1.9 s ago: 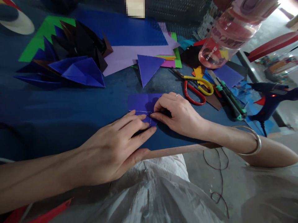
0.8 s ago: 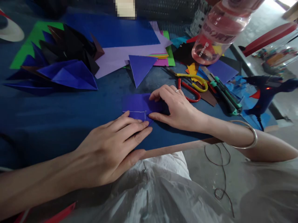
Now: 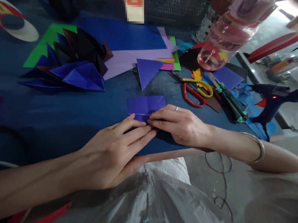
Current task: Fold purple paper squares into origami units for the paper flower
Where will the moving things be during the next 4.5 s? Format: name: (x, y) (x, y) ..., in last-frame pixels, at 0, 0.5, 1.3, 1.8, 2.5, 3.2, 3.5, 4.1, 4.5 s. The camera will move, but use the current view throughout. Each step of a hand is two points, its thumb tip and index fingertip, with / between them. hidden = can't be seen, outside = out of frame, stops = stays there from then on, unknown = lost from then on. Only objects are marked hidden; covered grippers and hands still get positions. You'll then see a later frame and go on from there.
purple origami paper square: (146, 110) (147, 110) (147, 111) (147, 110) (147, 111) (147, 110) (147, 111) (152, 111) (154, 116)
left hand: (143, 151)/(157, 133) (146, 151)/(146, 126) (146, 161)/(145, 126) (146, 164)/(144, 125) (143, 148)/(141, 124) (128, 124)/(123, 108) (147, 134)/(148, 123) (149, 134)/(147, 128) (133, 127)/(144, 123)
right hand: (163, 123)/(150, 125) (162, 126)/(148, 125) (162, 126)/(147, 126) (160, 135)/(147, 133) (155, 145)/(148, 136) (160, 136)/(147, 135) (171, 116)/(153, 116) (175, 106)/(155, 98) (169, 123)/(164, 130)

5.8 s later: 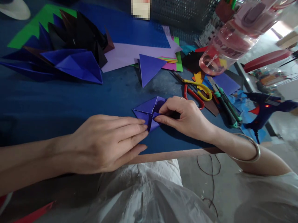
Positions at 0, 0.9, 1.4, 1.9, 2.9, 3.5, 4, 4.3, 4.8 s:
left hand: (143, 144)/(148, 134) (145, 143)/(156, 131) (145, 141)/(154, 129) (140, 128)/(151, 124) (142, 142)/(151, 136) (142, 142)/(150, 137) (141, 135)/(147, 138) (140, 136)/(149, 133) (145, 144)/(154, 132)
right hand: (154, 118)/(161, 119) (154, 119)/(162, 116) (155, 120)/(163, 117) (169, 120)/(163, 129) (157, 122)/(160, 125) (153, 118)/(156, 120) (153, 116)/(155, 119) (152, 115)/(154, 118) (151, 116)/(154, 117)

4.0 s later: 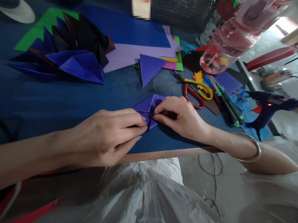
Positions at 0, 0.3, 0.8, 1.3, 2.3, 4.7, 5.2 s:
purple origami paper square: (149, 111) (149, 110) (148, 108) (149, 108) (149, 109) (144, 106) (143, 105)
left hand: (141, 133)/(148, 137) (141, 134)/(149, 131) (145, 142)/(154, 131) (141, 132)/(153, 127) (142, 118)/(148, 112) unknown
right hand: (153, 115)/(155, 118) (153, 114)/(154, 117) (151, 115)/(154, 116) (149, 119)/(155, 114) (172, 109)/(162, 116) (149, 110)/(153, 113) (149, 110)/(152, 112)

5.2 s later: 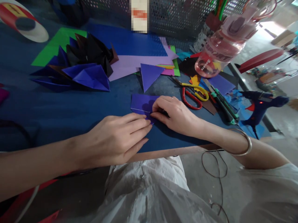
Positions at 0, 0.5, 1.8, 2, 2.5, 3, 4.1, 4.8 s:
left hand: (146, 135)/(152, 127) (148, 136)/(151, 128) (146, 138)/(153, 129) (147, 137)/(151, 129) (147, 139)/(152, 129) (147, 138)/(152, 129) (146, 116)/(145, 110) (147, 113)/(137, 116)
right hand: (151, 112)/(154, 114) (152, 117)/(152, 111) (158, 112)/(154, 105) (152, 121)/(152, 106) (157, 118)/(155, 100) (166, 112)/(157, 100) (167, 125)/(151, 124) (166, 129)/(150, 128)

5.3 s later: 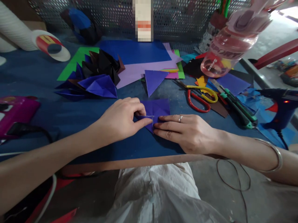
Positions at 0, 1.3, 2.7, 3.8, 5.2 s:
purple origami paper square: (154, 113) (154, 112) (152, 113) (151, 114) (159, 117)
left hand: (151, 119)/(141, 120) (149, 119)/(139, 112) (131, 111)/(141, 111) (141, 124)/(150, 123) (144, 131)/(153, 132)
right hand: (171, 135)/(154, 132) (168, 136)/(151, 133) (168, 138)/(151, 133) (175, 118)/(155, 114) (164, 133)/(164, 131)

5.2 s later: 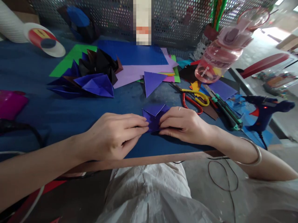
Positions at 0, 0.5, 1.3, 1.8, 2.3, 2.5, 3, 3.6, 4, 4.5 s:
left hand: (140, 130)/(149, 132) (136, 134)/(146, 135) (141, 133)/(151, 133) (138, 129)/(150, 131) (133, 133)/(146, 137) (133, 136)/(145, 138) (134, 137)/(144, 140) (138, 136)/(145, 138) (143, 137)/(155, 130) (148, 143)/(154, 132)
right hand: (159, 133)/(159, 131) (156, 123)/(164, 124) (156, 124)/(160, 123) (160, 139)/(162, 136) (159, 129)/(161, 135) (157, 122)/(161, 127) (157, 121)/(164, 125) stops

